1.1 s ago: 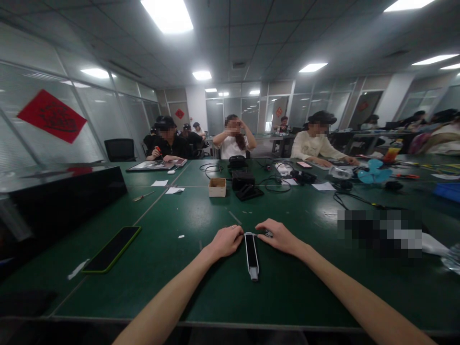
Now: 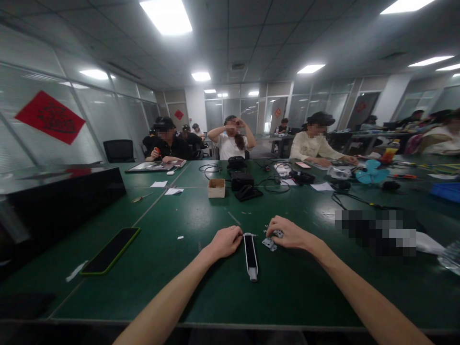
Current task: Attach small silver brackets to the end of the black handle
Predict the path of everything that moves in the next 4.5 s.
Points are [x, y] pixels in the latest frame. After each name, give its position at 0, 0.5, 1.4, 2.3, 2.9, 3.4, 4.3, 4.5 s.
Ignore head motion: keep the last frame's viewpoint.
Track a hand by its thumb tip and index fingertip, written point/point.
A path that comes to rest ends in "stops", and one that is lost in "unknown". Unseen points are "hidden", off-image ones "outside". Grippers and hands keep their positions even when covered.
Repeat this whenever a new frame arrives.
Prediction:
small silver bracket: [270, 244] [270, 241] [295, 233] stops
small silver bracket: [277, 233] [278, 232] [278, 232] [292, 227] stops
right hand: [272, 238]/[268, 238] [272, 235]/[270, 236] [285, 226]/[287, 228] [291, 225]/[295, 227] [280, 231]/[281, 234] [261, 234]/[261, 235] [257, 238]/[256, 236] [257, 238]/[256, 236]

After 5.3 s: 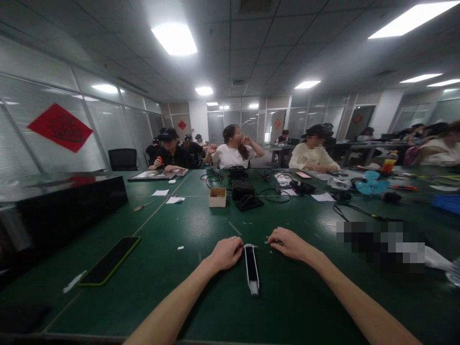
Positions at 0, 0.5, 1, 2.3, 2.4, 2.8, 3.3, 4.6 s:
right hand: [271, 245]/[269, 246] [270, 251]/[270, 253] [260, 245]/[258, 247] [261, 252]/[259, 248] [260, 254]/[260, 248] [262, 254]/[262, 255] [263, 247]/[262, 248] [257, 249]/[255, 246]

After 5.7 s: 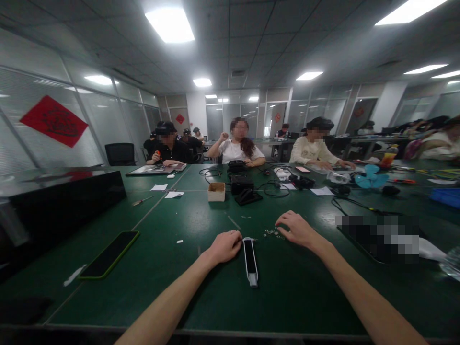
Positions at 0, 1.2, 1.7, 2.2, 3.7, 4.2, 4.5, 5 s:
right hand: [279, 228]/[276, 228] [259, 236]/[259, 239] [259, 238]/[259, 240] [259, 242]/[258, 241] [271, 232]/[266, 230] [270, 233]/[270, 234] stops

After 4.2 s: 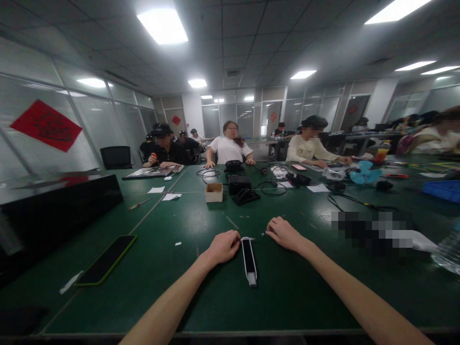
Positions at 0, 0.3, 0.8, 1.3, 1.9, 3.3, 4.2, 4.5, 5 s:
right hand: [267, 232]/[268, 233] [266, 232]/[268, 233] [268, 234]/[268, 234] [268, 235]/[269, 236] [271, 236]/[272, 237] [271, 239]/[273, 240] [272, 237]/[273, 238] [267, 231]/[267, 234] [258, 237]/[256, 239]

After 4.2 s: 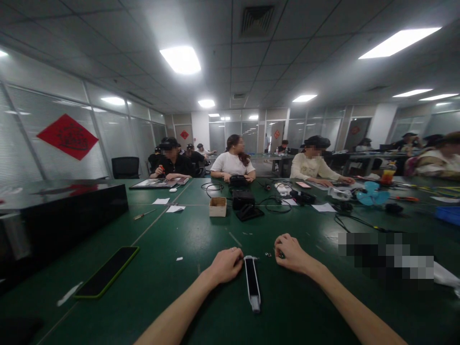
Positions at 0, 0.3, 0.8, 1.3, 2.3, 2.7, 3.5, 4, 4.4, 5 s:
right hand: [277, 257]/[278, 259] [272, 250]/[272, 253] [262, 256]/[261, 258] [263, 259]/[260, 258] [258, 262]/[257, 259] stops

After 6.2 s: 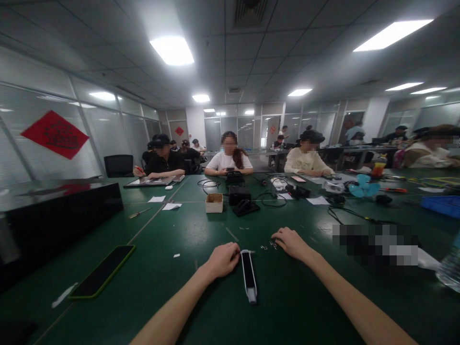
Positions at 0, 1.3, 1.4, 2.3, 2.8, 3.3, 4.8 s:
left hand: [239, 256]/[239, 257] [238, 256]/[239, 257] [238, 256]/[239, 257] [239, 256]/[239, 257] [241, 251]/[241, 246] [245, 254]/[247, 252] [238, 255]/[238, 254]
right hand: [276, 240]/[271, 240] [281, 243]/[282, 247] [280, 244]/[282, 247] [277, 243]/[275, 242] [253, 246]/[252, 244] [247, 250]/[248, 250] [255, 254]/[254, 254]

